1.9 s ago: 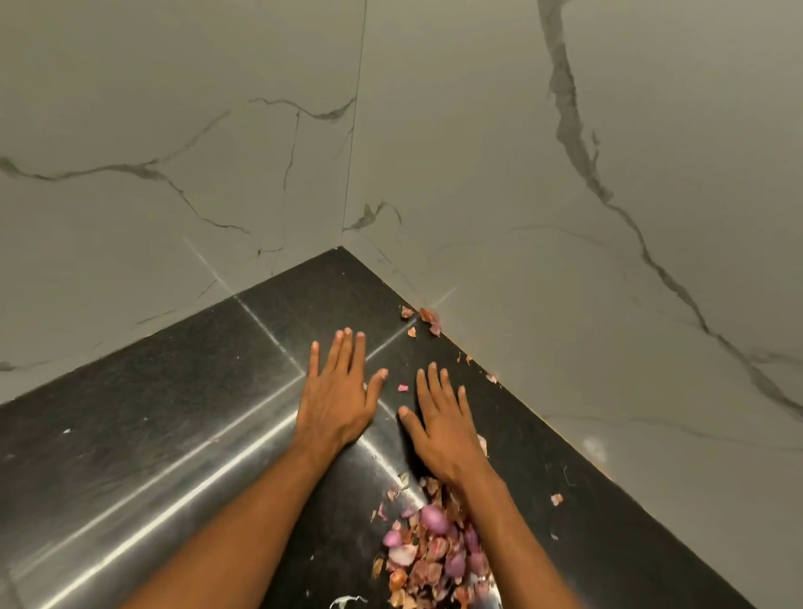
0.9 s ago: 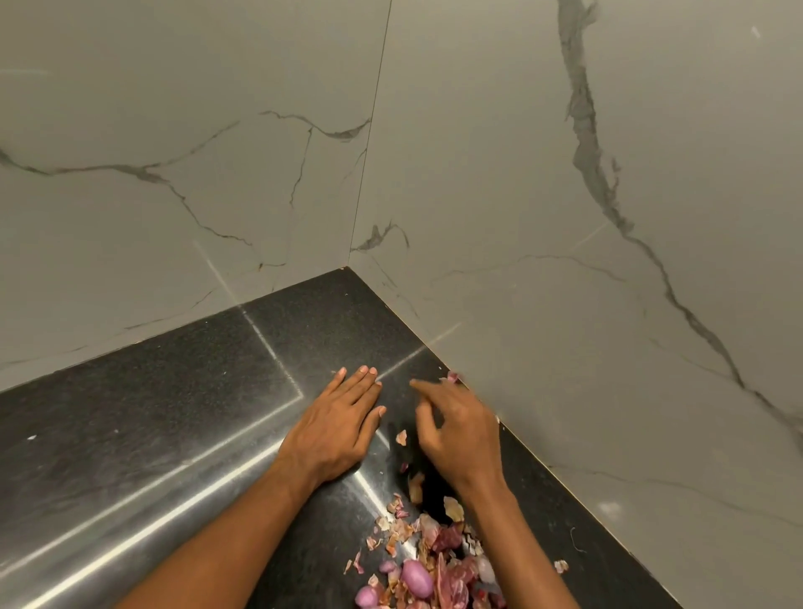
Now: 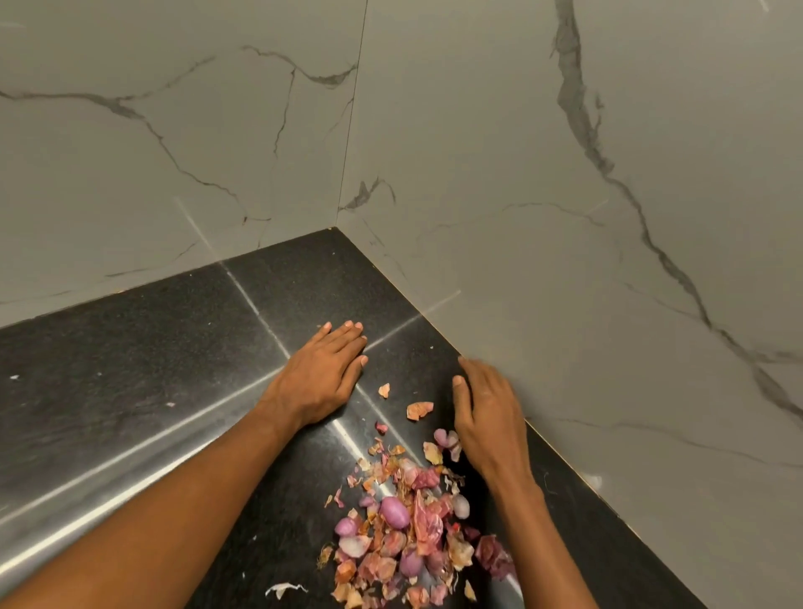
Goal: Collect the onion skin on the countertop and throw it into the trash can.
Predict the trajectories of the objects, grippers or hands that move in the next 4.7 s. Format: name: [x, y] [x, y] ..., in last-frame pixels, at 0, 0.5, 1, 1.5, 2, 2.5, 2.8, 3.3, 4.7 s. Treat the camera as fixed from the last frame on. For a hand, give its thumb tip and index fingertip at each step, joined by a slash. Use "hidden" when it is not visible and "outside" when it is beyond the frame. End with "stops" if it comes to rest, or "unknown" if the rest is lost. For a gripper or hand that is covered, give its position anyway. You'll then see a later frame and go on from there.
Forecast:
pile of pink onion skins: [404, 525] [404, 525] [435, 597] [432, 583] outside outside outside outside outside
left hand: [364, 356]/[367, 331] [378, 368]/[368, 328] [440, 522]/[446, 486] [375, 551]/[370, 474] outside/[453, 560] outside/[478, 557] outside outside outside
right hand: [462, 381]/[463, 364] [436, 413]/[446, 376] [455, 553]/[421, 525] [480, 543]/[479, 479] outside outside/[471, 605] outside outside outside

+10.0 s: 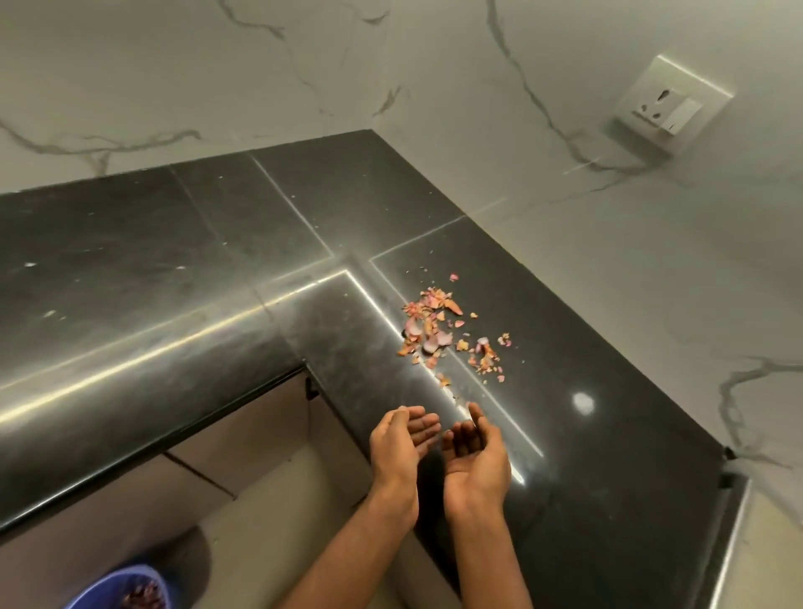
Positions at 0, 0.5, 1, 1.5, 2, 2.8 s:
pile of pink onion skins: [435, 329] [435, 329] [435, 329] [429, 328] [424, 340] [410, 331]
left hand: [408, 419]/[425, 416] [413, 319]/[387, 300] [414, 321]/[390, 304] [412, 321]/[392, 308] [413, 321]/[391, 308] [404, 313]/[394, 303]

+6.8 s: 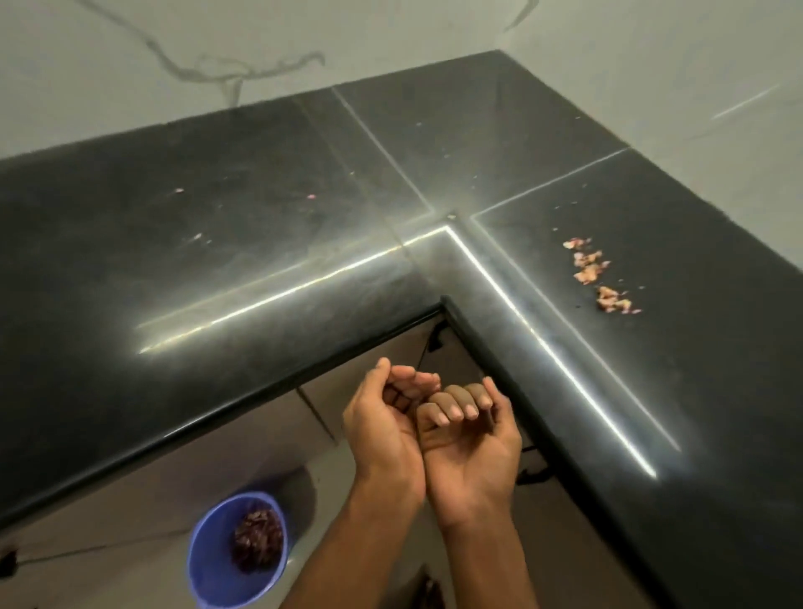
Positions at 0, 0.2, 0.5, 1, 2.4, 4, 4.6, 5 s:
pile of pink onion skins: [595, 276] [595, 276] [595, 276] [579, 255] [580, 295] [579, 302] stops
left hand: [391, 364]/[414, 376] [490, 306]/[517, 321] [554, 265]/[563, 275] [537, 288]/[539, 268] [538, 267]/[544, 266] [196, 545]/[211, 550] [277, 456]/[314, 454] [414, 334]/[456, 341]

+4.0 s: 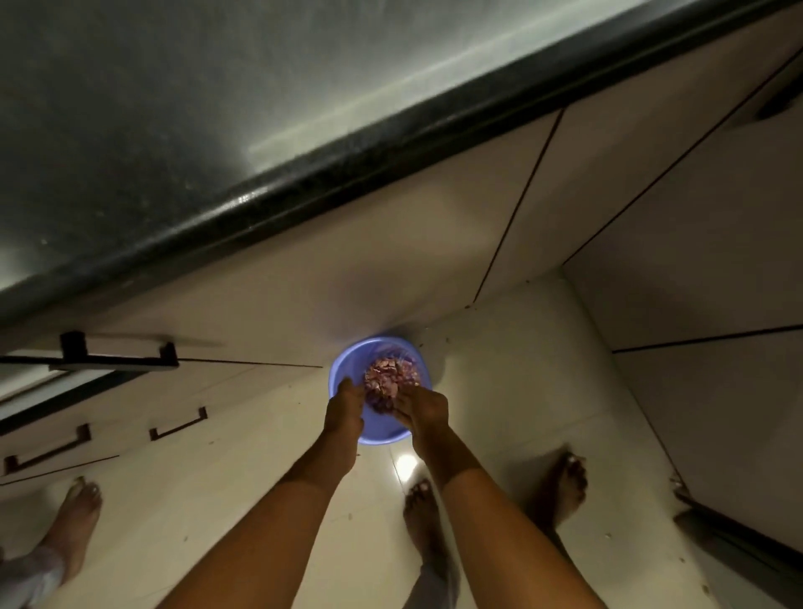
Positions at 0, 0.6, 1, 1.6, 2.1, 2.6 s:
pile of pink onion skins: [391, 379] [391, 379] [391, 379] outside outside outside
left hand: [354, 378]/[366, 386] [553, 238]/[613, 247] outside outside outside outside
right hand: [401, 395]/[398, 394] [752, 283]/outside unknown

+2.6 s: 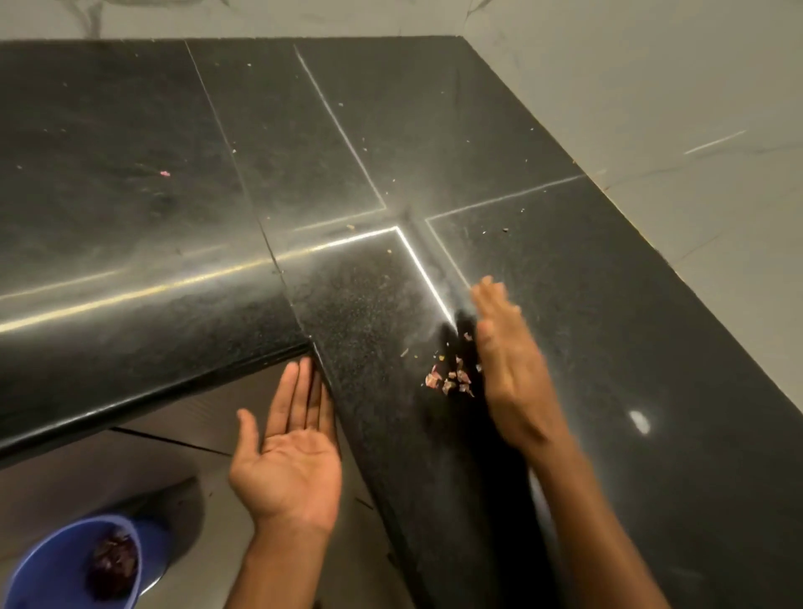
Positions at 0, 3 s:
pile of pink onion skins: [450, 378] [344, 449]
left hand: [253, 406]/[304, 368] [314, 423]/[330, 387]
right hand: [484, 324]/[483, 285] [384, 434]/[377, 375]

